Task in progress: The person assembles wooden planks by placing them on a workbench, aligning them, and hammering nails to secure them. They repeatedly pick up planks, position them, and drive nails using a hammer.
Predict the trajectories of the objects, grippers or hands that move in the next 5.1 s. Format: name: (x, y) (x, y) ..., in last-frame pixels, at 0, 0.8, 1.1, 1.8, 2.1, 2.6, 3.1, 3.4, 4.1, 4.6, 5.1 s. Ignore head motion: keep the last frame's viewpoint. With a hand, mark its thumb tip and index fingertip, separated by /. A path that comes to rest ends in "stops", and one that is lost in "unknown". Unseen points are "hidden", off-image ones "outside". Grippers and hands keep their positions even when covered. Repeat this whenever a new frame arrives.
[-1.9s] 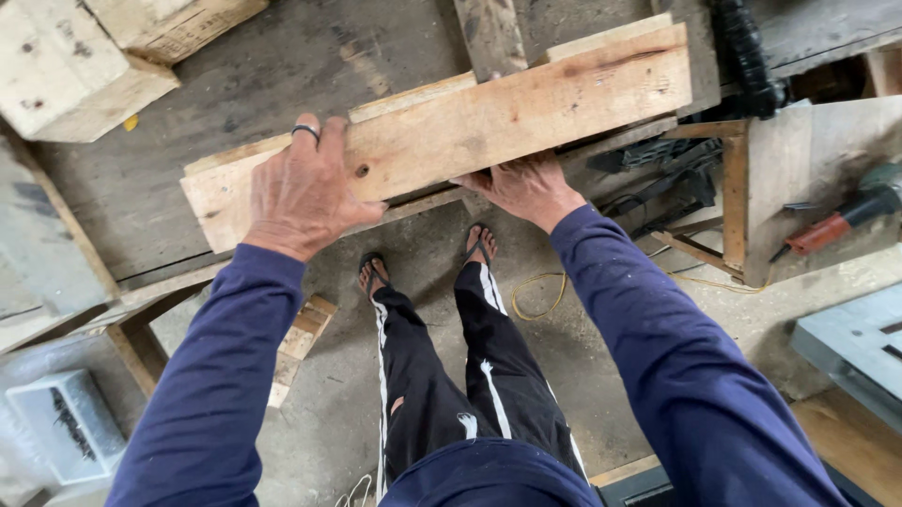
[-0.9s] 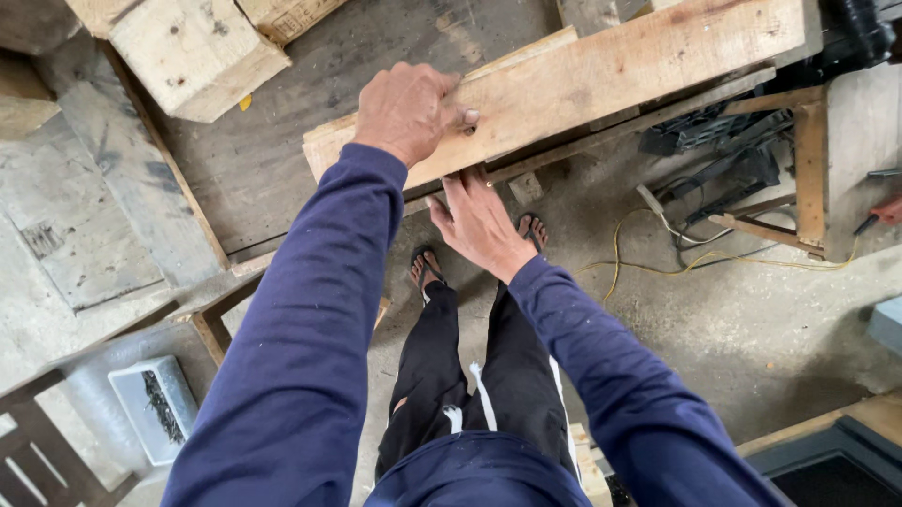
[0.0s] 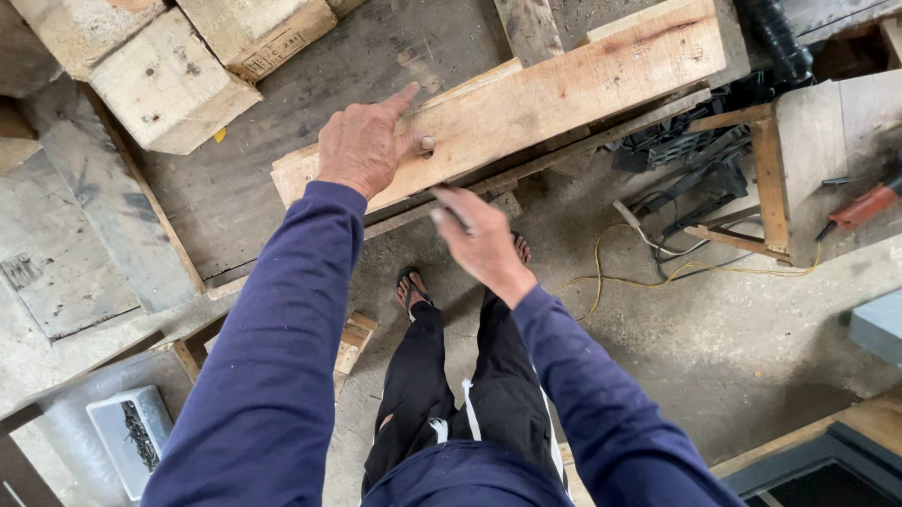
pale wooden plank with three blocks: (493, 121) (491, 124) (498, 121) (503, 112) (515, 111) (515, 114) (508, 118) (505, 120) (507, 119) (508, 114) (503, 120)
left hand: (430, 145)/(412, 96) (497, 165)/(465, 99) (502, 161)/(472, 93) (511, 163)/(471, 92) (510, 155)/(484, 85) (512, 168)/(479, 95) (500, 173)/(472, 89) (503, 174)/(471, 85) (502, 166)/(477, 83) (505, 167)/(474, 84) (553, 144)/(518, 76)
right hand: (441, 215)/(439, 192) (521, 171)/(533, 131) (520, 173)/(534, 130) (506, 174)/(506, 91) (531, 178)/(512, 139) (537, 171)/(516, 147) (544, 165)/(564, 134) (572, 164)/(566, 127) (528, 168)/(533, 129) (528, 167)/(530, 131) (550, 154)/(529, 136)

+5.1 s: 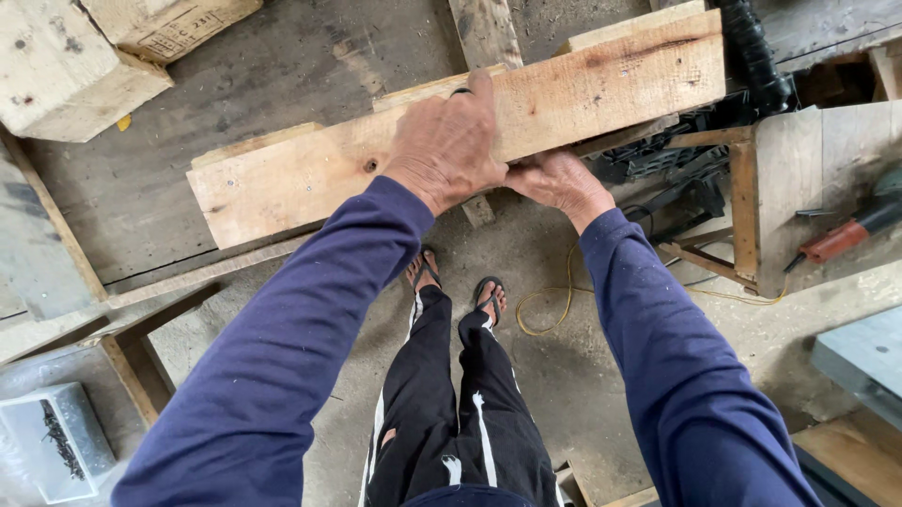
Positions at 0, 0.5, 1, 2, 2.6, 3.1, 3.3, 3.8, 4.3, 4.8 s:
pale wooden plank with three blocks: (459, 130) (454, 129) (449, 122) (504, 107) (490, 110) (484, 116) (462, 138) (463, 166) (475, 139) (475, 139)
small bunch of dark nails: hidden hidden (381, 85) (315, 105) (314, 103) (367, 94) (366, 118) (328, 143) (377, 254) (361, 279)
left hand: (505, 165)/(471, 88) (499, 172)/(465, 92) (402, 76)/(391, 57) (329, 81)/(336, 71) (331, 91)/(332, 74) (385, 95)/(381, 81) (372, 108)/(365, 93) (339, 131)/(347, 127) (364, 243)/(365, 228) (333, 258)/(353, 246)
right hand: (513, 166)/(492, 145) (497, 174)/(486, 145) (509, 184)/(519, 144) (385, 223)/(373, 193) (370, 222)/(363, 199) (373, 276)/(345, 261) (375, 260)/(347, 252) (445, 264)/(427, 257) (477, 245)/(460, 241) (493, 240)/(473, 231)

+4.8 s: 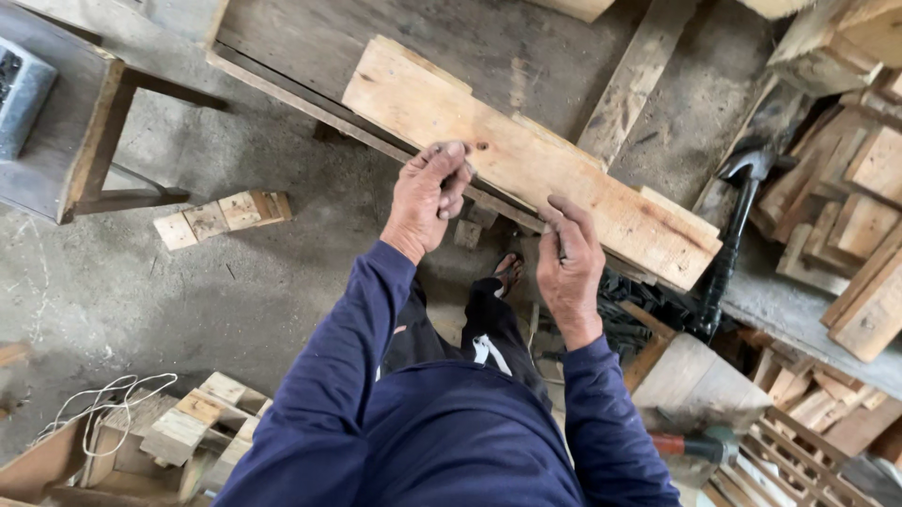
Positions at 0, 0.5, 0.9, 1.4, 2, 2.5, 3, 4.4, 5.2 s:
black-handled claw hammer: (736, 228) (736, 228) (760, 219) (730, 330) (667, 326) (640, 305) (645, 319) (680, 306) (597, 196)
small bunch of dark nails: (451, 175) (551, 173) (600, 181) (604, 189) (606, 208) (607, 207) (590, 105) (592, 89) (469, 179)
left hand: (452, 144)/(465, 150) (573, 180)/(575, 172) (618, 189)/(615, 180) (623, 200)/(624, 193) (615, 215)/(621, 207) (612, 216)/(618, 209) (605, 105)/(597, 113) (594, 91)/(594, 90) (486, 168)/(480, 192)
right hand: (551, 223)/(546, 207) (682, 258)/(684, 245) (732, 278)/(763, 264) (683, 363)/(684, 362) (619, 381)/(608, 365) (609, 353)/(594, 354) (618, 374)/(598, 361) (642, 339)/(619, 336) (619, 215)/(591, 243)

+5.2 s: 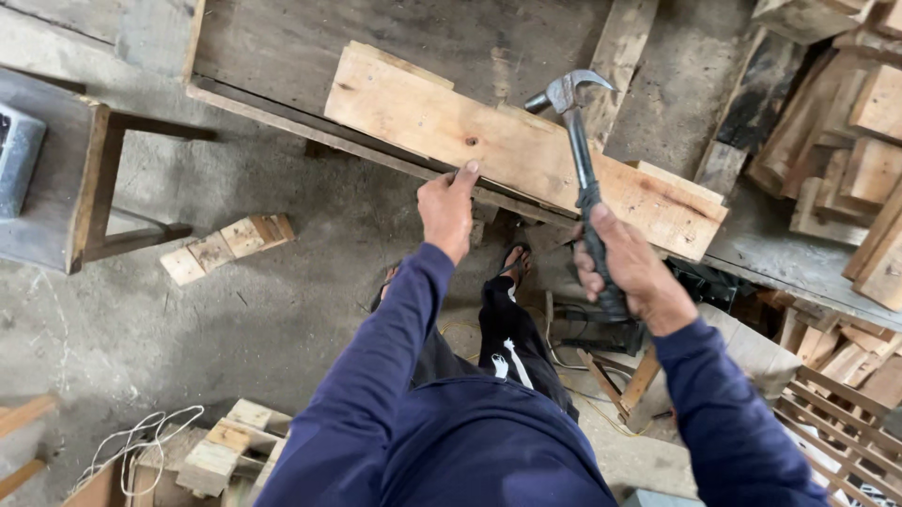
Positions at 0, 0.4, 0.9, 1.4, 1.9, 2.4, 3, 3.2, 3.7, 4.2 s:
black-handled claw hammer: (586, 180) (580, 181) (581, 247) (559, 250) (561, 260) (566, 254) (558, 238) (758, 262) outside (797, 287)
small bunch of dark nails: (454, 175) (456, 170) (432, 180) (511, 86) (517, 85) (517, 123) (513, 135) (491, 94) (451, 75) (456, 74)
left hand: (470, 162)/(467, 187) (476, 158)/(479, 180) (438, 177)/(446, 188) (529, 89)/(514, 104) (534, 89)/(517, 103) (531, 134)/(534, 124) (521, 144)/(529, 134) (489, 109)/(505, 74) (456, 80)/(457, 64) (454, 75)/(457, 58)
right hand: (610, 198)/(585, 230) (603, 184)/(574, 221) (558, 303)/(557, 302) (577, 292)/(601, 268) (583, 295)/(605, 270) (554, 307)/(556, 309) (558, 290)/(557, 295) (657, 339)/(628, 303) (773, 359)/(732, 311) (733, 338)/(694, 295)

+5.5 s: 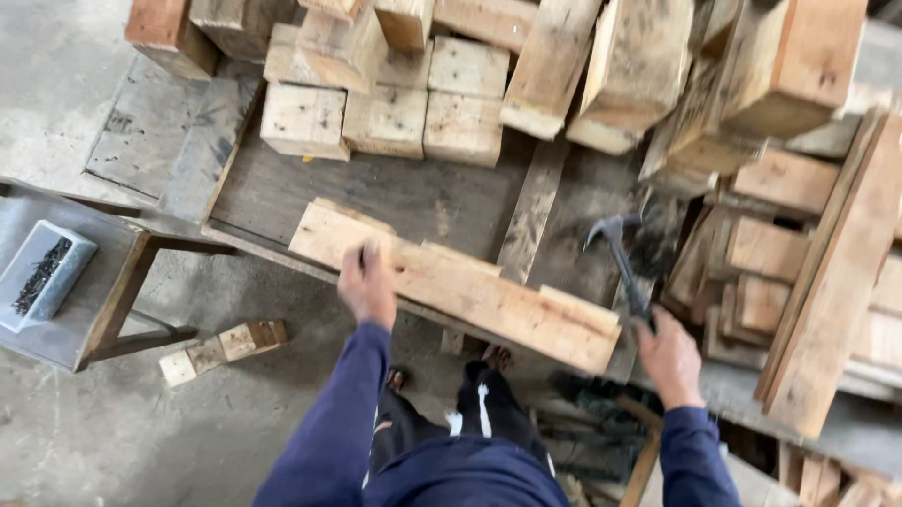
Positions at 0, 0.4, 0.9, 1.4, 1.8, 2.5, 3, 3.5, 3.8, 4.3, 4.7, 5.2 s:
pale wooden plank with three blocks: (454, 289) (457, 302) (463, 297) (326, 84) outside outside outside hidden hidden hidden hidden hidden
pale wooden block with nail holes: (306, 121) (306, 121) (306, 121) (306, 121) (306, 121) (306, 121) (306, 121) (306, 121) (306, 121) (284, 133) (288, 156) (288, 156)
pale wooden block with black stamp: (385, 121) (385, 121) (385, 121) (385, 121) (385, 121) (385, 121) (385, 121) (385, 121) (385, 121) (385, 121) (370, 150) (383, 156)
pale rough-grained wooden block: (462, 130) (462, 130) (462, 130) (462, 130) (462, 130) (462, 130) (462, 130) (462, 130) (462, 130) (445, 129) (453, 156) (453, 187)
left hand: (374, 250)/(375, 255) (403, 308)/(405, 315) (401, 289)/(401, 302) (178, 181)/(207, 186) (235, 117)/(233, 127) (222, 89)/(215, 90) (233, 96)/(227, 101) (227, 99)/(215, 104) (228, 96)/(226, 105) (239, 107)/(247, 128) (319, 156)/(298, 104) (363, 167)/(362, 96)
right hand: (635, 315)/(657, 301) (525, 316)/(538, 292) (500, 306)/(498, 301) (402, 156)/(409, 156) outside outside outside outside (387, 95)/(405, 78) (399, 144)/(408, 97) (422, 173)/(437, 111) (437, 201)/(463, 142)

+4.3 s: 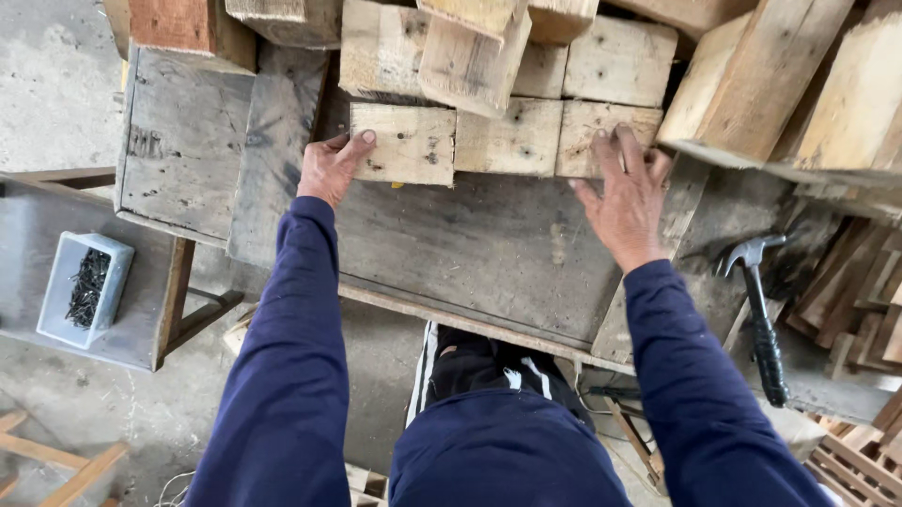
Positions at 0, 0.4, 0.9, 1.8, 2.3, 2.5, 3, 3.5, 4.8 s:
pale wooden block with nail holes: (403, 144) (413, 177) (413, 177) (413, 177) (413, 177) (413, 177) (413, 177) (413, 177) (450, 292)
pale wooden block with black stamp: (507, 137) (510, 164) (519, 164) (560, 302) (566, 308) (578, 304) (571, 322) (581, 303) (582, 332)
pale rough-grained wooden block: (607, 141) (611, 174) (614, 222) (698, 360) (704, 365) (700, 365) (712, 376) (721, 378) (721, 378)
left hand: (370, 142)/(364, 148) (490, 223)/(459, 150) (530, 223)/(535, 128) (581, 345)/(603, 295) (579, 372)/(582, 308) (611, 372)/(579, 346) (592, 370)/(562, 356) (555, 325)/(554, 348) (439, 312)/(461, 256)
right hand: (577, 193)/(603, 140) (596, 224)/(634, 155) (615, 264)/(666, 204) (702, 407)/(762, 371) (705, 407)/(752, 369) (701, 407)/(751, 369) (705, 412)/(754, 372) (698, 417)/(755, 367) (594, 381)/(586, 326)

